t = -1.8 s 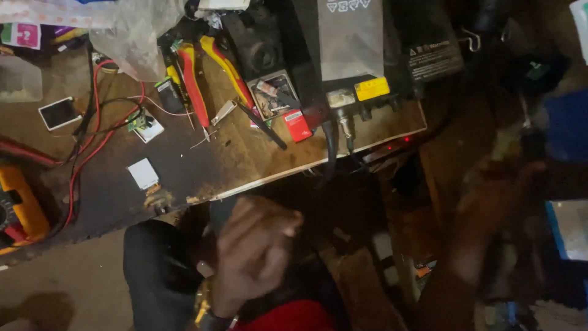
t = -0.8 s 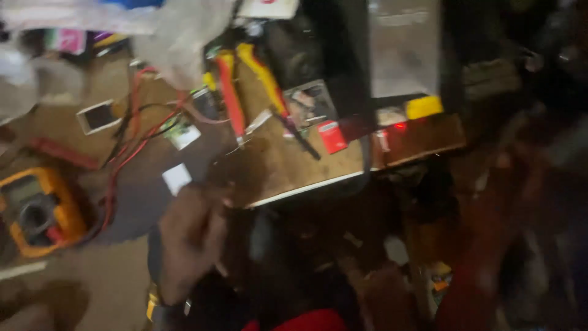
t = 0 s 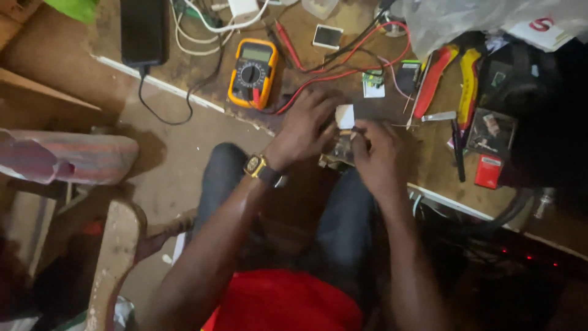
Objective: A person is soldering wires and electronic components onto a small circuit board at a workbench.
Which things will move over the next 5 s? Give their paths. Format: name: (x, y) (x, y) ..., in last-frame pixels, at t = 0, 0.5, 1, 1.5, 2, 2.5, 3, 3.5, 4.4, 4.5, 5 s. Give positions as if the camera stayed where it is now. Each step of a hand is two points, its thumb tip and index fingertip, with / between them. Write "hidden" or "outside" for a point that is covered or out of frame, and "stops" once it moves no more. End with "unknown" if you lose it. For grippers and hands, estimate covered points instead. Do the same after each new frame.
small white backlight panel: (345, 116) (348, 111) (346, 117) (358, 116) (376, 114) (380, 112) (378, 114) (381, 109) (375, 114) (376, 114) (370, 120)
bare LCD glass with orange ribbon: hidden hidden hidden hidden (351, 117) (349, 116) (348, 119) (342, 113) (347, 104) (349, 105) (346, 111)
left hand: (339, 125)/(345, 102) (344, 124)/(345, 103) (344, 126)/(346, 107) (343, 126)/(346, 107) (354, 131)/(350, 104) (354, 134)/(349, 107) (342, 116)/(337, 109) (340, 106)/(345, 99) (342, 97)/(349, 87) stops
right hand: (355, 133)/(355, 123) (358, 133)/(357, 120) (360, 131)/(352, 122) (366, 125)/(369, 108) (386, 120)/(389, 118) (387, 118)/(391, 117) (384, 118)/(390, 118) (385, 118)/(390, 118) (386, 118)/(386, 117) (387, 117)/(387, 115) (381, 117)/(381, 110)

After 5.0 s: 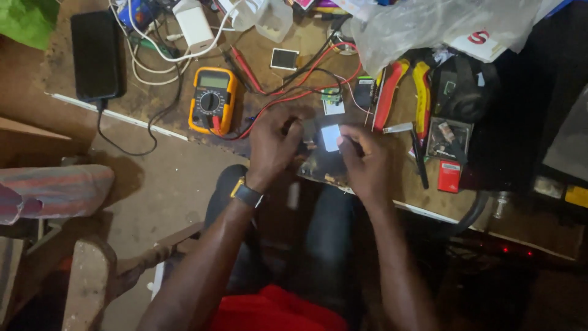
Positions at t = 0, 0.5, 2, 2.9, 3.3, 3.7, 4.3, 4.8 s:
white-framed LCD module: (284, 59) (284, 59) hidden (286, 164) (292, 156) stops
left hand: (304, 121)/(309, 112) (313, 141)/(313, 120) (295, 55)/(290, 54) (287, 158)/(287, 149) (294, 153)/(293, 145) (294, 152)/(293, 144) (293, 156)/(293, 147) (292, 151)/(292, 141)
right hand: (340, 135)/(340, 128) (342, 139)/(340, 130) (349, 136)/(346, 132) (302, 171)/(293, 163) (305, 164)/(296, 159) (306, 161)/(297, 160) (310, 162)/(302, 166) (306, 164)/(300, 161)

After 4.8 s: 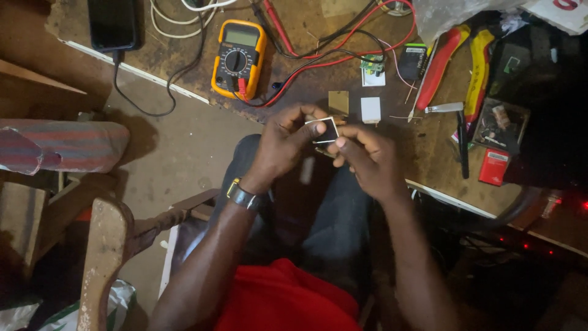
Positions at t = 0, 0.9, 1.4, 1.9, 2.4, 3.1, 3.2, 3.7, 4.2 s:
white-framed LCD module: (322, 130) (329, 128) (340, 123) (363, 127) (331, 141) (332, 151) (335, 150) (346, 148) (341, 143)
left hand: (327, 126)/(326, 113) (329, 123)/(321, 111) (341, 142)/(333, 123) (360, 144)/(361, 117) (334, 156)/(327, 125) (331, 165)/(331, 135) (333, 165)/(332, 134) (342, 164)/(342, 130) (339, 158)/(336, 122)
right hand: (340, 142)/(332, 137) (346, 137)/(342, 130) (360, 133)/(361, 125) (380, 141)/(380, 133) (346, 131)/(342, 137) (349, 137)/(344, 147) (353, 137)/(346, 147) (362, 131)/(355, 143) (353, 137)/(351, 127)

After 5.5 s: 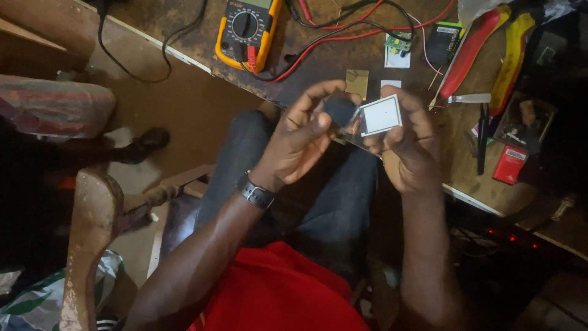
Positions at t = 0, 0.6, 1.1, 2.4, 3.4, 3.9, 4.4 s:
white-framed LCD module: (379, 116) (388, 118) (358, 117) (349, 113) (343, 117) (324, 108) (335, 109)
left hand: (330, 120)/(341, 84) (331, 119)/(347, 85) (346, 130)/(351, 94) (335, 124)/(343, 87) (330, 123)/(338, 82) (314, 112)/(319, 84) (325, 116)/(329, 81)
right hand: (396, 136)/(388, 95) (406, 135)/(393, 94) (382, 128)/(384, 99) (374, 128)/(370, 109) (385, 118)/(381, 104) (397, 108)/(393, 98) (361, 121)/(358, 109)

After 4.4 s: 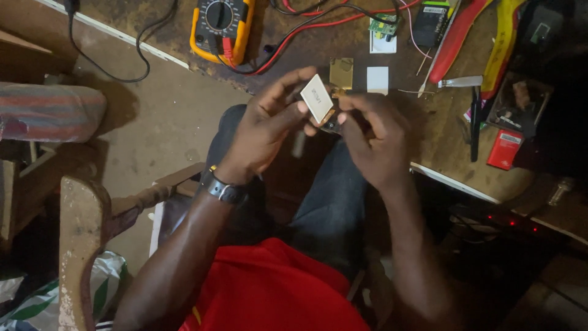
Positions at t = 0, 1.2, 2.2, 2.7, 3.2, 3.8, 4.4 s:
white-framed LCD module: (317, 99) (340, 69) (334, 79) stops
left hand: (307, 107)/(310, 70) (314, 61)/(338, 39) (331, 95)/(335, 53) (334, 93)/(338, 55) (333, 96)/(336, 56) (337, 99)/(337, 61) (339, 95)/(335, 65)
right hand: (345, 110)/(341, 98) (362, 109)/(354, 91) (352, 105)/(345, 86) (377, 112)/(362, 105) (369, 114)/(351, 105) (365, 118)/(363, 111) (436, 101)/(430, 86)

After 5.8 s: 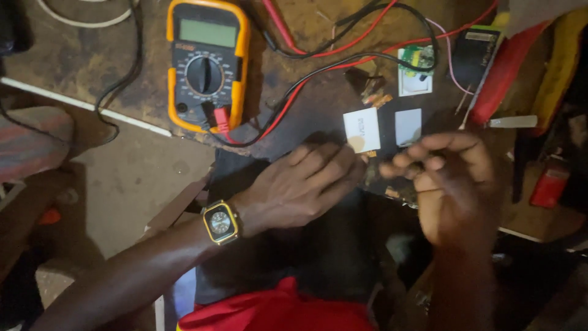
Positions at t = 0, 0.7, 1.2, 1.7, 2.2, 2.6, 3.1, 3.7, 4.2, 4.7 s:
small metal blade: (413, 166) hidden hidden (463, 170) (422, 161) (385, 153) stops
left hand: (340, 179)/(361, 162) (349, 179)/(364, 159) (351, 173)/(363, 160) (352, 172)/(366, 159) (356, 176)/(368, 163) stops
right hand: (431, 158)/(428, 147) (487, 174)/(489, 162) (475, 178)/(473, 178) (464, 186)/(472, 168) (405, 183)/(405, 174) (398, 162)/(397, 148) stops

